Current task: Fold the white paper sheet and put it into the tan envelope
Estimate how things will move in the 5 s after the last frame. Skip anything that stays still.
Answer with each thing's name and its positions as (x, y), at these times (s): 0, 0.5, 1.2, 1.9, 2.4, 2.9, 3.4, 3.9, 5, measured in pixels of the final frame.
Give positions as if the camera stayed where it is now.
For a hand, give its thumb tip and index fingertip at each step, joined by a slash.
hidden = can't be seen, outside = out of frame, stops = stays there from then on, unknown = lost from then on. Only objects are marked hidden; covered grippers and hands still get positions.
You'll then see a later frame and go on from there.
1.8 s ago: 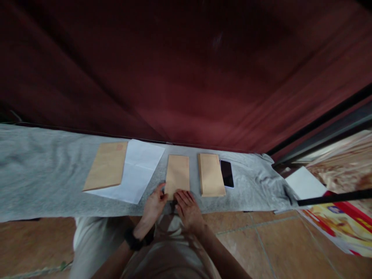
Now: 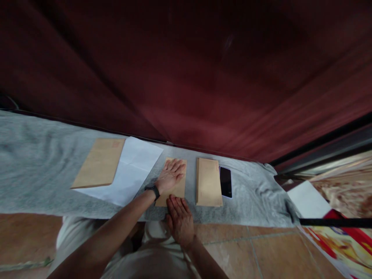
left hand: (182, 175)/(185, 167) (181, 183)/(187, 174) (169, 201)/(171, 186) (163, 217)/(170, 201) (165, 219)/(168, 203) (170, 224)/(173, 207) (171, 225)/(175, 207) (170, 224)/(172, 212) (171, 224)/(174, 205)
right hand: (169, 216)/(167, 200) (170, 216)/(167, 201) (172, 214)/(172, 199) (163, 221)/(169, 202) (176, 219)/(177, 202) (170, 202)/(167, 191) (172, 182)/(173, 171) (161, 198)/(157, 189) (172, 170)/(177, 160)

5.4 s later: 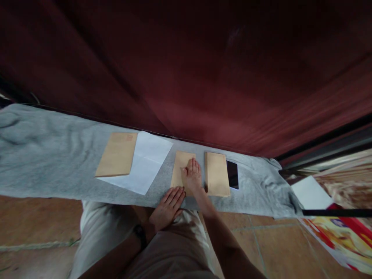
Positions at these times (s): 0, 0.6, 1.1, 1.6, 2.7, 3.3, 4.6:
left hand: (184, 211)/(186, 194) (184, 209)/(185, 194) (182, 204)/(185, 193) (183, 187)/(188, 177) (192, 173)/(195, 163) (190, 174)/(189, 161) (179, 182)/(178, 172)
right hand: (185, 169)/(191, 160) (186, 188)/(190, 176) (189, 190)/(189, 178) (189, 190)/(189, 179) (190, 191)/(189, 178) (190, 190)/(189, 179) (195, 179)/(194, 177)

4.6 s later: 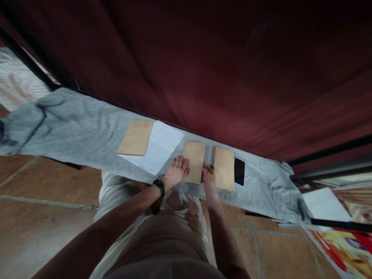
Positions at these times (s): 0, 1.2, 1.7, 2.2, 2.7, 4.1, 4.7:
tan envelope: (193, 162) (198, 157) (218, 188) (212, 198) (205, 161) (190, 161) (189, 162)
left hand: (186, 169)/(186, 160) (184, 168)/(185, 166) (186, 179)/(198, 176) (182, 178)/(195, 175) (182, 173)/(187, 168) (181, 175)/(181, 163) (180, 175)/(180, 164)
right hand: (202, 168)/(201, 167) (194, 174)/(193, 171) unknown

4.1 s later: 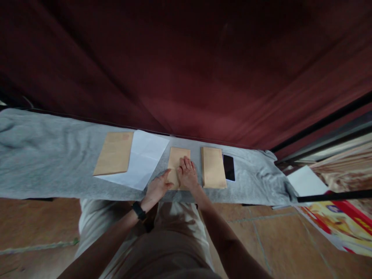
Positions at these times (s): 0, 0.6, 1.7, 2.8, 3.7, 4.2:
tan envelope: (178, 167) (178, 168) (178, 168) (180, 168) (182, 174) (179, 164)
left hand: (171, 184)/(170, 171) (170, 184)/(168, 173) (169, 182)/(164, 172) (170, 171)/(166, 171) (168, 164)/(163, 166) (193, 181)/(189, 179)
right hand: (180, 168)/(181, 159) (173, 170)/(172, 161) (184, 182)/(185, 171) (193, 183)/(190, 181) (201, 189)/(198, 194) (193, 189)/(189, 179)

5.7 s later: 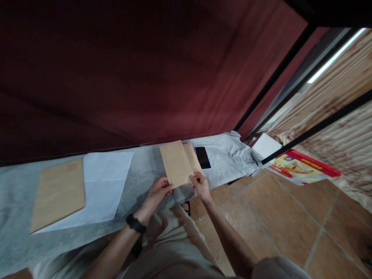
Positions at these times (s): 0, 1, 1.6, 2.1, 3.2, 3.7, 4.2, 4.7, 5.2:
tan envelope: (177, 163) (189, 163) stops
white paper sheet: (98, 188) (98, 188) (98, 188) (98, 188) (97, 185) (100, 186) (136, 177) (139, 172) (136, 174)
left hand: (176, 186)/(173, 183) (183, 185)/(185, 177) (182, 188)/(186, 184) (183, 189)/(186, 185) (114, 212)/(109, 206) (118, 205)/(121, 201) (140, 200)/(139, 194) (122, 206)/(127, 194) (124, 204)/(125, 194)
right hand: (190, 175)/(190, 177) (202, 173)/(202, 172) (201, 175)/(201, 174) (201, 175)/(201, 174) (163, 195)/(157, 193) (161, 188)/(159, 187) (159, 179)/(157, 175) (161, 173)/(161, 167) (158, 183)/(155, 173)

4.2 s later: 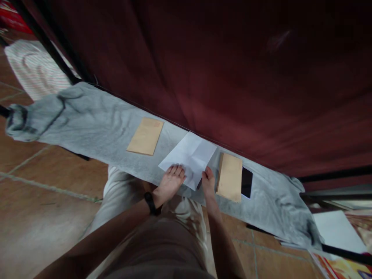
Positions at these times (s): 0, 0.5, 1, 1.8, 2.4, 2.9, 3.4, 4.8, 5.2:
left hand: (184, 177)/(185, 172) (171, 171)/(176, 165) (173, 171)/(175, 164) (168, 166)/(170, 157) (164, 165)/(167, 157) (184, 158)/(186, 150) (182, 157)/(179, 147) (177, 176)/(181, 166) (169, 181)/(180, 173)
right hand: (203, 172)/(202, 166) (206, 168)/(207, 162) (200, 174)/(202, 164) (197, 177)/(195, 169) (181, 175)/(183, 166) (187, 154)/(188, 148) (199, 148)/(203, 143) (185, 185)/(187, 173) (184, 187)/(186, 175)

